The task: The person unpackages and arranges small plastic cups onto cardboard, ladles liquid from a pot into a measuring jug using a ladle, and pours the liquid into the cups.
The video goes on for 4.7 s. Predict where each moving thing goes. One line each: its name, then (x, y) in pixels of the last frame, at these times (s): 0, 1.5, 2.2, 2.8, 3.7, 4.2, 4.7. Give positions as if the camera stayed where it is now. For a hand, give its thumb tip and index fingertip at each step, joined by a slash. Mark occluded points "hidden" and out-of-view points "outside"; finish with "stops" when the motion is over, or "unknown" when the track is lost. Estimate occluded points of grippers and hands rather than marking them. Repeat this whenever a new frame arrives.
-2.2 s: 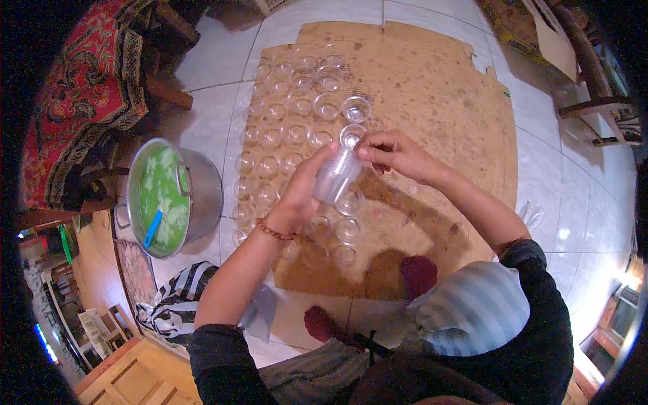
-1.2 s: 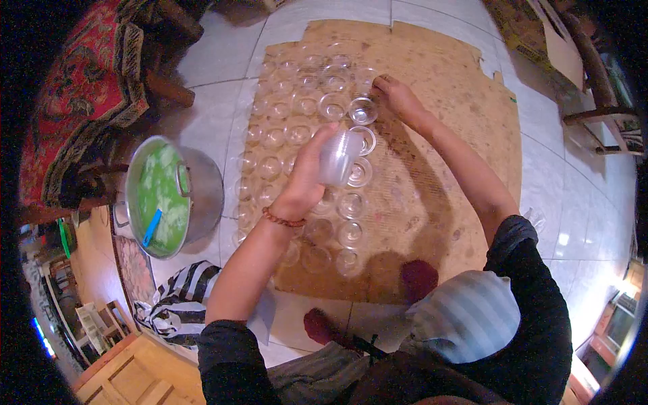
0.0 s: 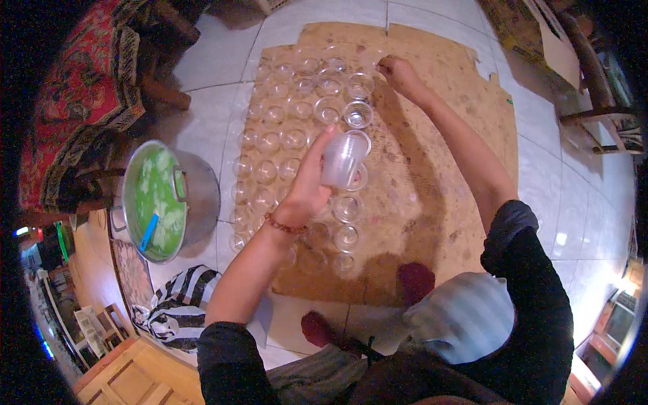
stack of clear plastic cups: (342, 160) (371, 178) (382, 196) (382, 195) (375, 183) (371, 178) (367, 174)
clear plastic cup: hidden hidden (399, 91) (391, 71) stops
left hand: (332, 133)/(349, 136) (372, 151)/(384, 158) (391, 168)/(395, 182) (389, 172)/(394, 178) (372, 156)/(384, 165) (360, 152)/(376, 154) (354, 152)/(372, 149)
right hand: (379, 67)/(381, 66) (388, 152)/(391, 160) (414, 90)/(413, 86) (399, 83)/(399, 79) (397, 155)/(392, 163) (397, 107)/(396, 102) (390, 151)/(385, 156)

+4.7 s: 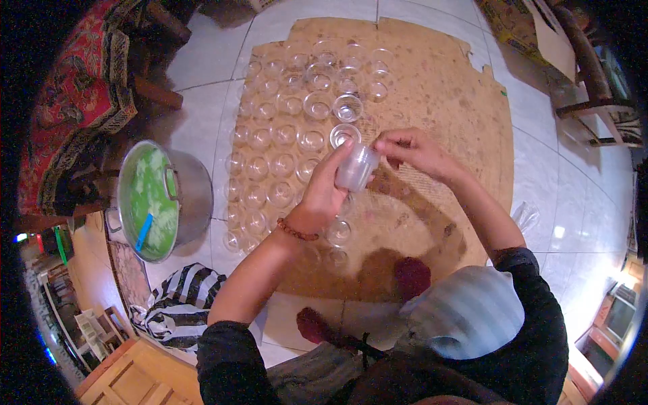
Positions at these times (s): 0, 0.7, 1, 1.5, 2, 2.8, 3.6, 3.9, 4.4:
stack of clear plastic cups: (356, 168) (359, 189) (360, 190) (358, 193) (370, 211) (369, 218) (375, 241) (378, 259) (374, 264)
clear plastic cup: hidden (388, 134) (382, 115) (379, 111) stops
clear plastic cup: hidden hidden hidden hidden hidden hidden hidden (390, 197) (376, 180)
left hand: (342, 146)/(360, 143) (349, 170)/(363, 171) (358, 186)/(364, 179) (351, 175)/(362, 173) (364, 212)/(371, 187) (358, 202)/(371, 201) (369, 237)/(376, 215) (376, 264)/(383, 239) (372, 281)/(373, 247)
right hand: (378, 145)/(374, 150) (400, 137)/(399, 131) (388, 134)/(388, 128) (376, 176)/(373, 180) (385, 189)/(384, 195) (384, 165)/(383, 157) (389, 226)/(387, 233) (395, 206)/(395, 201) (383, 207)/(382, 198)

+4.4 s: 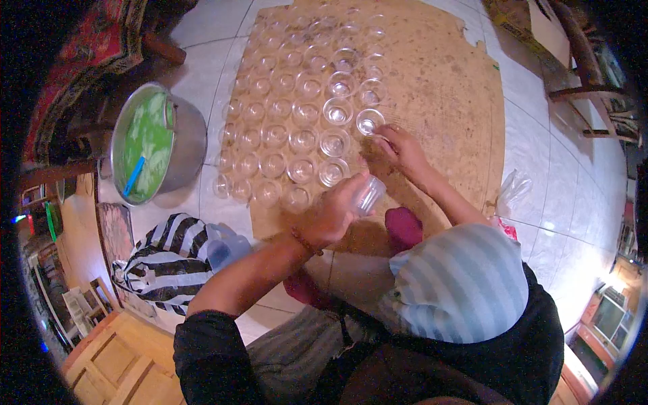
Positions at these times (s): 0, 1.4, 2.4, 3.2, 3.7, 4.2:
stack of clear plastic cups: (368, 195) (364, 213) (364, 240) (359, 266) stops
left hand: (365, 213)/(367, 178) (356, 207)/(369, 197) (363, 226)/(371, 228) (362, 245)/(371, 251) (366, 263)/(372, 261) (366, 256)/(375, 258)
right hand: (376, 141)/(376, 135) (375, 179)/(374, 172) (373, 205)/(365, 197) (376, 231)/(368, 227) (370, 234)/(359, 227) (370, 232)/(363, 223)

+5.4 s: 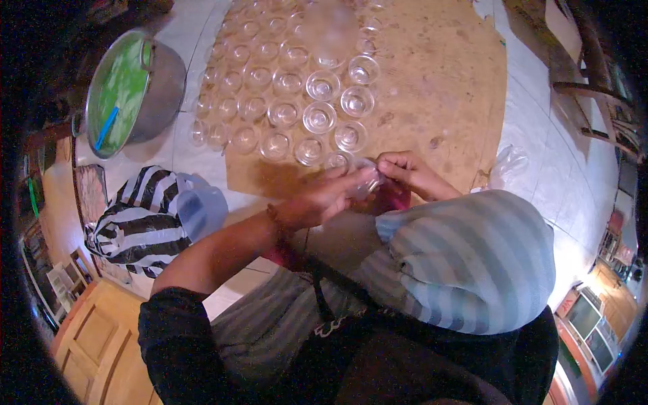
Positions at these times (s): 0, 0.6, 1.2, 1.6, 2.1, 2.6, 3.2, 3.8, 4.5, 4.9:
stack of clear plastic cups: (363, 180) (378, 165) (377, 189) (340, 96) (325, 109) (332, 131) hidden hidden hidden hidden
clear plastic cup: hidden hidden (389, 131) (386, 162) (370, 168) stops
clear plastic cup: hidden hidden hidden hidden hidden hidden (400, 132) (381, 136) stops
left hand: (368, 171)/(379, 176) (380, 156)/(393, 166) (380, 180)/(389, 188) (339, 83)/(353, 90) (329, 93)/(342, 101) (341, 121)/(342, 114) (322, 94)/(332, 88) (279, 60)/(298, 60) (243, 56)/(264, 55) (221, 56)/(241, 53)
right hand: (381, 164)/(384, 182) (399, 142)/(396, 145) (395, 150)/(394, 140) (395, 181)/(391, 171) (382, 187)/(373, 175) (391, 177)/(389, 160) (410, 153)/(406, 143) (393, 156)/(386, 141) (383, 168)/(385, 160) (385, 169)/(386, 166)

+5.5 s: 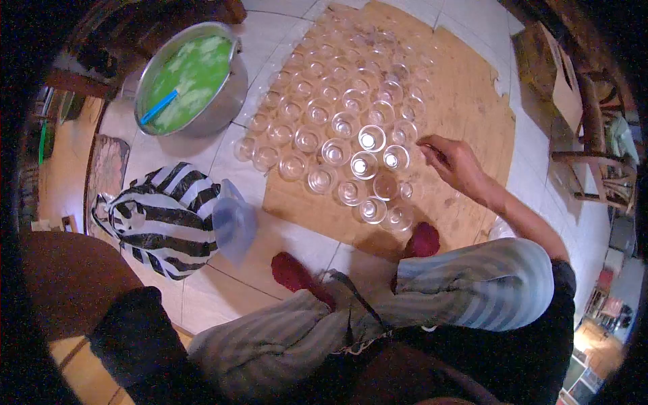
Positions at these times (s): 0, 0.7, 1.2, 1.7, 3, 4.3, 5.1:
translucent blue measuring jug: (233, 221) (233, 221) (233, 221) (233, 221) (245, 241) (194, 231) (176, 217)
cream ladle with blue handle: (159, 106) (159, 106) (159, 106) (159, 106) (151, 115) (156, 65) (161, 62)
left hand: (243, 11)/outside (289, 117)/(298, 107) (251, 114)/(262, 104) unknown
right hand: (426, 151)/(424, 145) (359, 159)/(329, 139) (317, 114)/(299, 95) (278, 147)/(264, 137) (161, 112)/(147, 111) (182, 63)/(168, 69) (187, 63)/(172, 63)

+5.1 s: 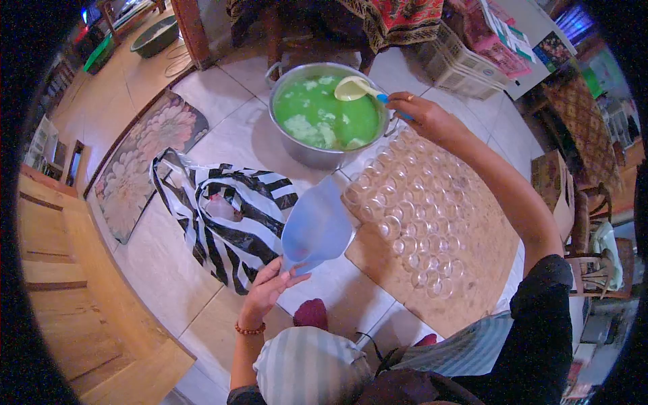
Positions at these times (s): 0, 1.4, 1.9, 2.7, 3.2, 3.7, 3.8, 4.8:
translucent blue measuring jug: (317, 229) (263, 200) (262, 198) (274, 188) (270, 186) (259, 173) (256, 163) (295, 132)
cream ladle with blue handle: (372, 93) (334, 83) (313, 114) (379, 140) (386, 113) (379, 129) (372, 120) (401, 118)
left hand: (287, 273)/(300, 256) (264, 265)/(267, 249) (264, 262)/(267, 249) (282, 261)/(283, 240) (281, 256)/(281, 237) (268, 242)/(273, 229) (263, 236)/(266, 219) (308, 197)/(314, 183)
right hand: (400, 116)/(391, 106) (335, 88)/(338, 82) (327, 139)/(324, 131) (411, 139)/(409, 140) (400, 140)/(401, 131) (407, 133)/(406, 132) (395, 124)/(397, 122) (418, 131)/(418, 124)

